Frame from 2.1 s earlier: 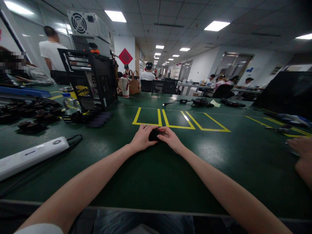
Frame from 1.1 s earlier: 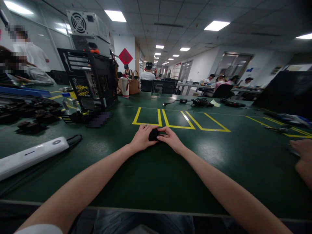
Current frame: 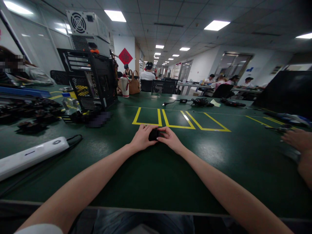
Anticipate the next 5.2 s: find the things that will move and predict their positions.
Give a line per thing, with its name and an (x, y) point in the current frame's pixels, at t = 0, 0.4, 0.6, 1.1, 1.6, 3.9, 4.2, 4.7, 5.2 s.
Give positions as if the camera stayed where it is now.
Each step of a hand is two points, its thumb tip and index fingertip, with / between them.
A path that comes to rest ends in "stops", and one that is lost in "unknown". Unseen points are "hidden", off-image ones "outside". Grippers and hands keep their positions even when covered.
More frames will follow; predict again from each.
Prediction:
black computer mouse: (153, 135) (153, 134) (153, 134) (153, 134) (151, 132) hidden (139, 136) (154, 130) (151, 133)
black computer mouse: (161, 135) (161, 134) (161, 134) (163, 135) (165, 136) (199, 181) (167, 151) (161, 127) (158, 130)
right hand: (159, 139)/(159, 131) (159, 137)/(159, 130) (159, 139)/(158, 130) (160, 140)/(160, 130) (163, 142)/(163, 132) (189, 177)/(185, 169) (162, 153)/(160, 146) (157, 129)/(157, 126) (156, 134)/(156, 128)

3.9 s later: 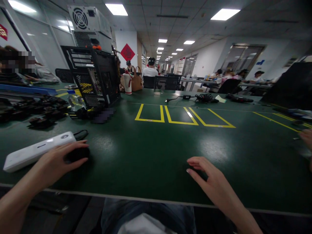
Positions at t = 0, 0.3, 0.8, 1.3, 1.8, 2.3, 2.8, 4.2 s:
black computer mouse: hidden (141, 131) (156, 125) (153, 128) stops
black computer mouse: (200, 174) (169, 145) (163, 122) (161, 126) hidden hidden hidden hidden
right hand: (190, 170)/(187, 162) (164, 147)/(162, 141) (159, 125)/(159, 121) (158, 129)/(158, 123) (158, 129)/(158, 123) (158, 128)/(157, 122) (158, 130)/(159, 124) (158, 128)/(158, 124)

